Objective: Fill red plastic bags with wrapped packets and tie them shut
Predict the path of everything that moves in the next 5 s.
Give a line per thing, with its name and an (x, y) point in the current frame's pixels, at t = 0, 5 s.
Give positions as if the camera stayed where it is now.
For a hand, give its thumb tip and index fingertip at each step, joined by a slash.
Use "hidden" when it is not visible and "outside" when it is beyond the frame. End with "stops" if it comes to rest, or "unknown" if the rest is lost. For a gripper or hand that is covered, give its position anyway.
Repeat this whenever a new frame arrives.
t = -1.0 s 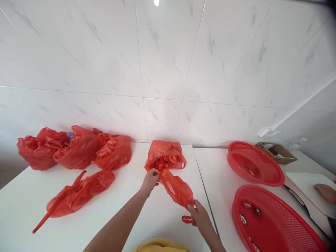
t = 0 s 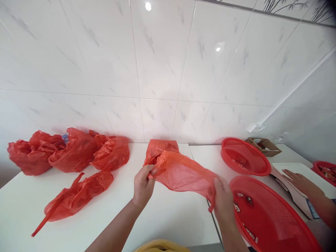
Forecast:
red plastic bag: (184, 175) (171, 189)
bunch of dark wrapped packets: (243, 203) (172, 192)
left hand: (155, 172)/(156, 173) (157, 188)/(159, 192)
right hand: (213, 182)/(211, 178) (175, 184)/(174, 187)

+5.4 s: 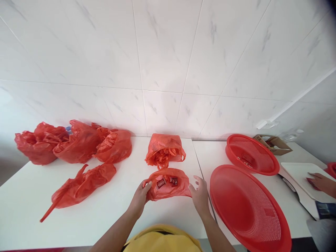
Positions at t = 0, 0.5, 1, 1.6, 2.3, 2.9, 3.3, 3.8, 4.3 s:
red plastic bag: (168, 185) (164, 180) (169, 188) (165, 191) (167, 190) (166, 202) (165, 206) (165, 200) (163, 200)
left hand: (153, 181)/(154, 182) (145, 177)/(144, 176) (141, 175)/(139, 180) (146, 197)/(144, 171) (157, 192)/(159, 183) (154, 175)/(156, 182) (166, 186)/(166, 188) (160, 180)/(168, 192) (162, 185)/(164, 187)
right hand: (191, 183)/(193, 176) (186, 171)/(188, 175) (191, 176)/(189, 173) (194, 182)/(198, 169) (176, 170)/(174, 170) (169, 184)/(167, 174) (164, 182)/(164, 189) (169, 182)/(163, 187) (167, 191)/(165, 184)

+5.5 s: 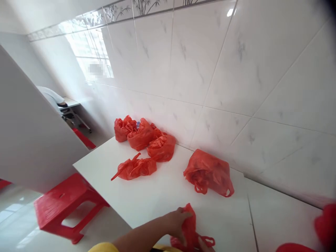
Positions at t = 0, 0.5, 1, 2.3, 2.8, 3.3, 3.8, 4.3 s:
red plastic bag: (189, 230) (149, 183) (142, 181) stops
red plastic bag: hidden hidden hidden (220, 235) (203, 218) (208, 211) (207, 229) (246, 200)
left hand: (183, 244)/(190, 218) (147, 183)/(151, 179) (193, 183)/(201, 182) (216, 238)/(222, 222) (208, 202)/(208, 204) (182, 193)/(182, 187) (189, 203)/(189, 205) (202, 197)/(205, 191)

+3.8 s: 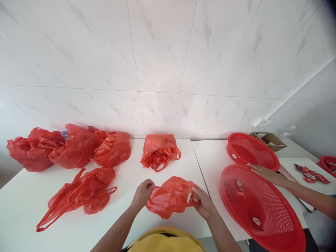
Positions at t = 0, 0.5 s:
red plastic bag: (171, 197) (184, 160)
left hand: (153, 187)/(154, 189) (154, 178)/(155, 172)
right hand: (192, 188)/(194, 191) (211, 178)/(212, 174)

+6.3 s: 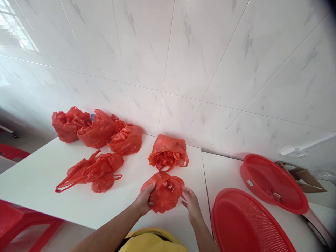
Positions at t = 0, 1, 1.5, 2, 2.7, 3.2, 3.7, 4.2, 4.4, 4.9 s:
red plastic bag: (164, 192) (166, 181) (171, 193) (170, 181) (172, 186) (172, 186) (172, 188) (170, 186) (168, 187) (161, 199)
right hand: (182, 190)/(183, 188) (196, 181)/(197, 184) (202, 181)/(201, 181) (197, 166)/(192, 170) (175, 167)/(173, 177) (177, 175)/(172, 181) (177, 182)/(173, 179) (185, 182)/(186, 180) (186, 186)/(188, 184) (163, 208)/(163, 208)

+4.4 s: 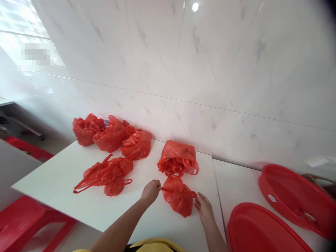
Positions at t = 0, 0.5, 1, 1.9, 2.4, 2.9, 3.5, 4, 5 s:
red plastic bag: (178, 195) (170, 208) (121, 172) (123, 170) stops
red plastic bag: hidden hidden hidden hidden (185, 172) (180, 183) (172, 198) (185, 195) (188, 206)
left hand: (159, 188)/(161, 190) (166, 212)/(169, 199) (119, 173)/(125, 164) (170, 165)/(177, 155) (180, 158)/(187, 151) (181, 156)/(187, 150) (161, 188)/(164, 189) (163, 192)/(163, 191) (162, 196)/(166, 192)
right hand: (197, 196)/(199, 194) (173, 218)/(173, 218) (183, 217)/(181, 221) (184, 174)/(185, 175) (184, 176)/(186, 178) unknown

